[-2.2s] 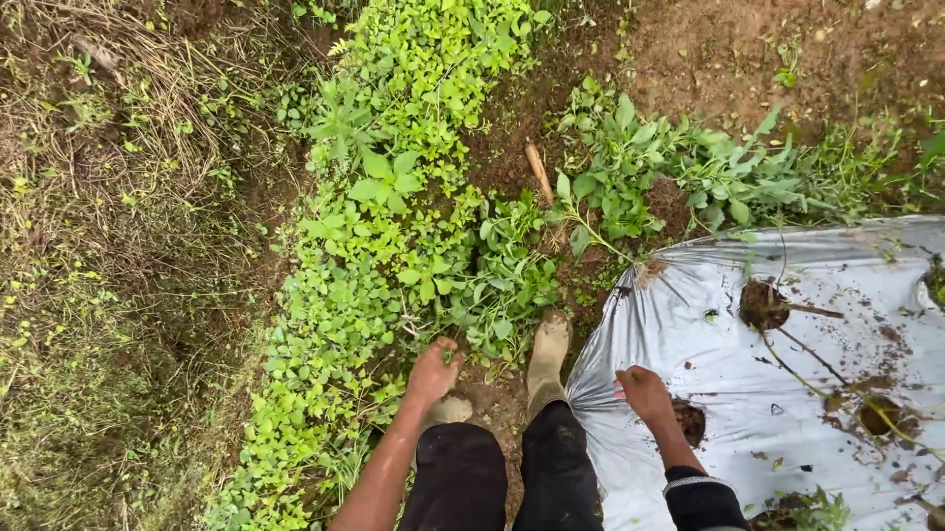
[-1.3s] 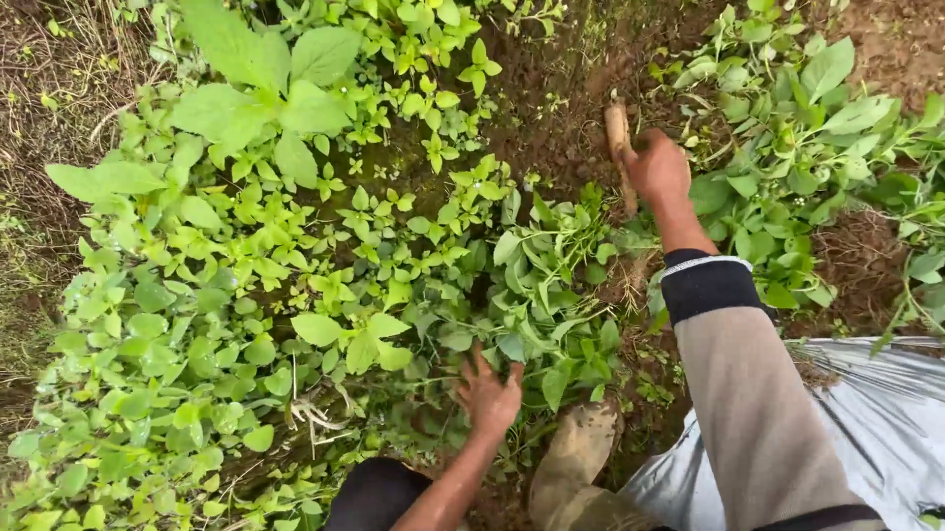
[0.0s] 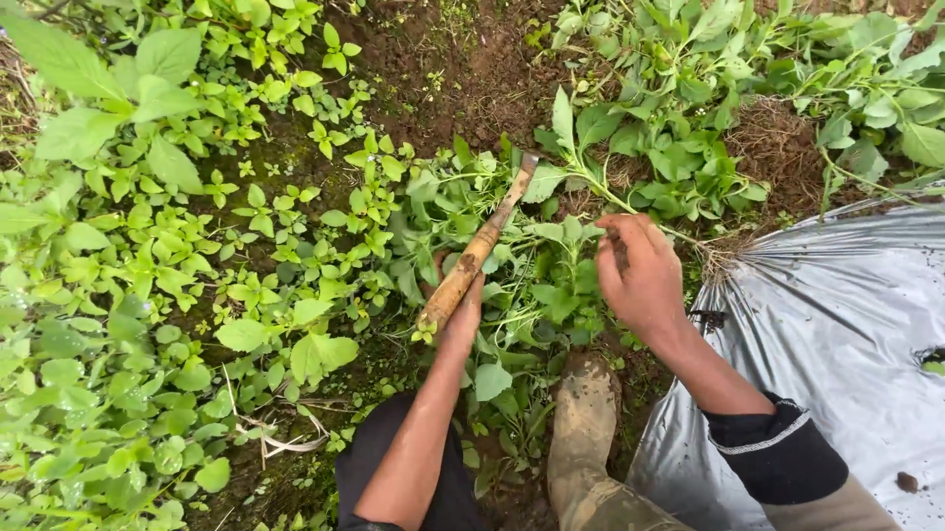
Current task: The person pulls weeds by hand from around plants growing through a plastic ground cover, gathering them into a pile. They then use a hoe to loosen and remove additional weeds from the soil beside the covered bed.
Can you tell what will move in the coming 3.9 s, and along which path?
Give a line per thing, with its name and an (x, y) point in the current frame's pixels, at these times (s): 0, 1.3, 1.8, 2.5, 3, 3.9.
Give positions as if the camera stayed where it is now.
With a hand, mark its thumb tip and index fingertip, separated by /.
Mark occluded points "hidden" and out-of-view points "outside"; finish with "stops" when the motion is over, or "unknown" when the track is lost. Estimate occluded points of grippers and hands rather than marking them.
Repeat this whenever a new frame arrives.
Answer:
small wooden-handled hoe: (484, 240) (659, 166) (698, 130) (787, 91) (704, 191) (667, 247)
bundle of pulled leafy weeds: (495, 258) (487, 241) (487, 243) (488, 245) (491, 244) (489, 269)
left hand: (482, 282)/(442, 264) (481, 275)/(464, 261) (480, 270)/(464, 258) (481, 265)/(466, 252) (480, 254)/(460, 248) (474, 297)/(423, 277)
right hand: (600, 245)/(595, 235) (622, 236)/(630, 227) (709, 196)/(711, 167) (725, 151)/(743, 135) (663, 259)/(674, 238) (640, 295)/(646, 281)

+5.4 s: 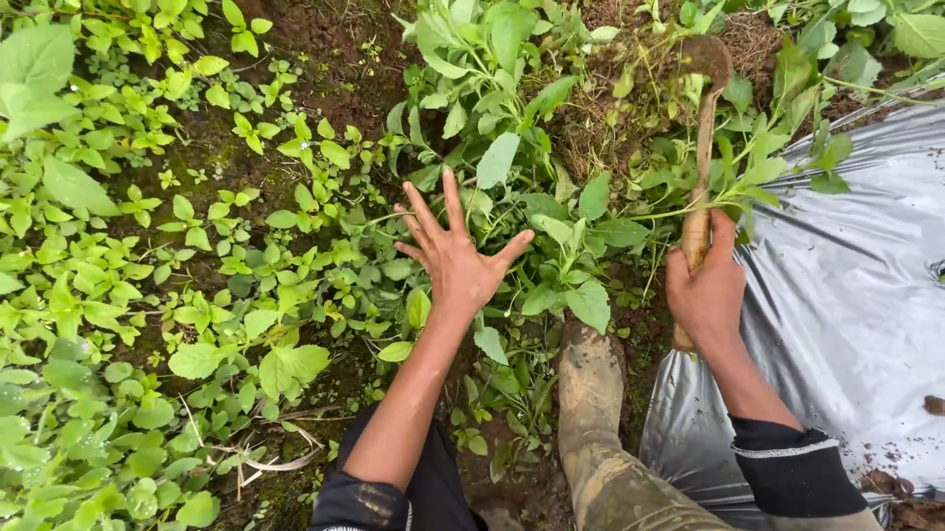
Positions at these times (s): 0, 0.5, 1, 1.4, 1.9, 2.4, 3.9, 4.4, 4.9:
small wooden-handled hoe: (700, 192) (693, 169) (795, 139) (769, 230) (670, 265) (760, 147) (673, 224) (640, 252) (651, 259)
bundle of pulled leafy weeds: (509, 170) (548, 141) (551, 153) (544, 155) (546, 149) (547, 150) (581, 174) stops
left hand: (531, 233)/(447, 165) (575, 172)/(490, 126) (539, 188)/(481, 132) (534, 193)/(477, 130) (547, 161)/(466, 112) (543, 146)/(467, 117) (608, 185)/(523, 155) (601, 188)/(516, 164) (608, 198)/(522, 166)
right hand: (679, 251)/(713, 211) (669, 233)/(688, 200) (739, 220)/(790, 168) (709, 274)/(747, 258) (643, 313)/(656, 286) (709, 211)/(733, 184) (664, 255)/(667, 224) (633, 294)/(632, 263) (654, 314)/(659, 272)

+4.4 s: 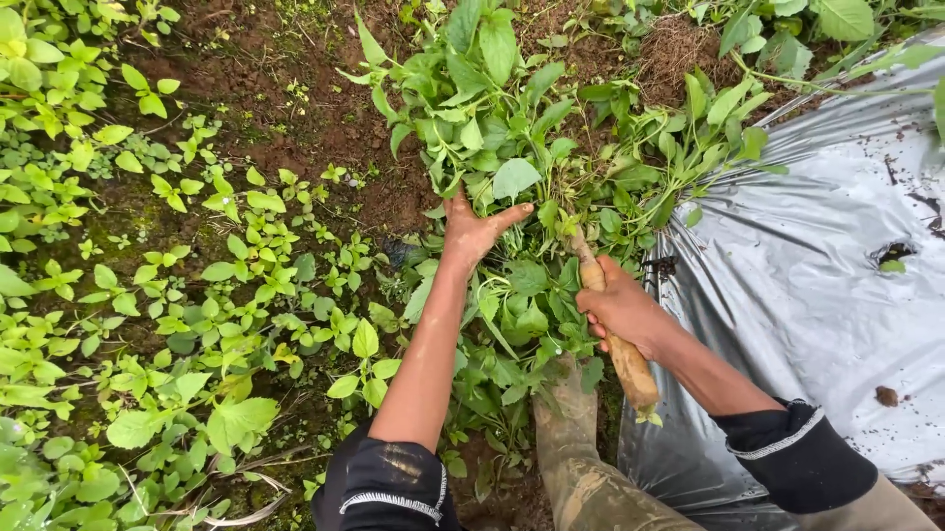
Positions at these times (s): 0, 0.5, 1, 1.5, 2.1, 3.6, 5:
small wooden-handled hoe: (588, 263) (596, 270) (660, 253) hidden hidden hidden hidden
bundle of pulled leafy weeds: (520, 192) (522, 187) (524, 123) hidden hidden hidden hidden
left hand: (536, 206)/(459, 184) (543, 215)/(462, 188) (557, 156)/(437, 130) unknown
right hand: (582, 306)/(583, 274) (600, 327)/(608, 280) (673, 344)/(680, 263) unknown

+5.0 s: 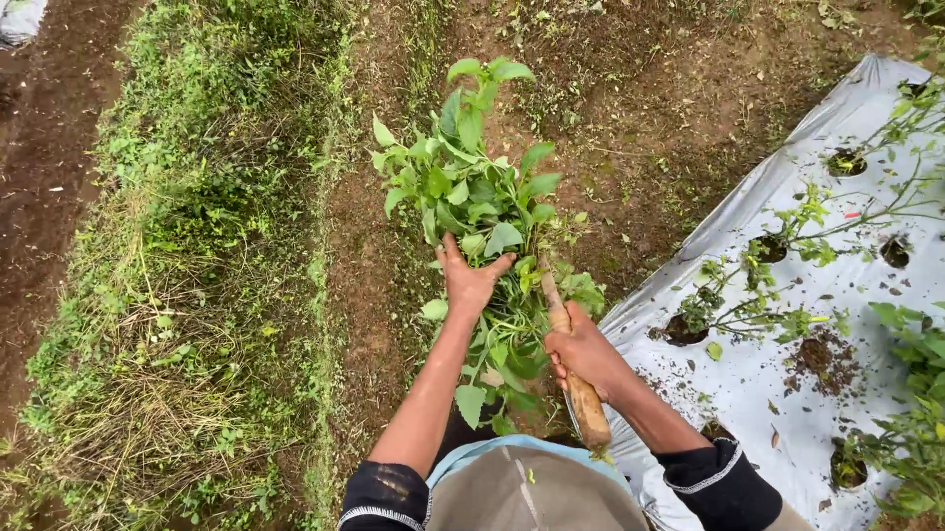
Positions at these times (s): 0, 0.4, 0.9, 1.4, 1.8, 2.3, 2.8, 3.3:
small wooden-handled hoe: (554, 299) (512, 111) outside outside outside outside outside outside
bundle of pulled leafy weeds: (487, 229) (463, 54) outside outside outside outside outside outside
left hand: (520, 255)/(451, 232) (490, 79)/(436, 75) outside outside outside outside outside outside
right hand: (550, 343)/(549, 317) (500, 142)/(507, 130) outside outside outside outside outside outside

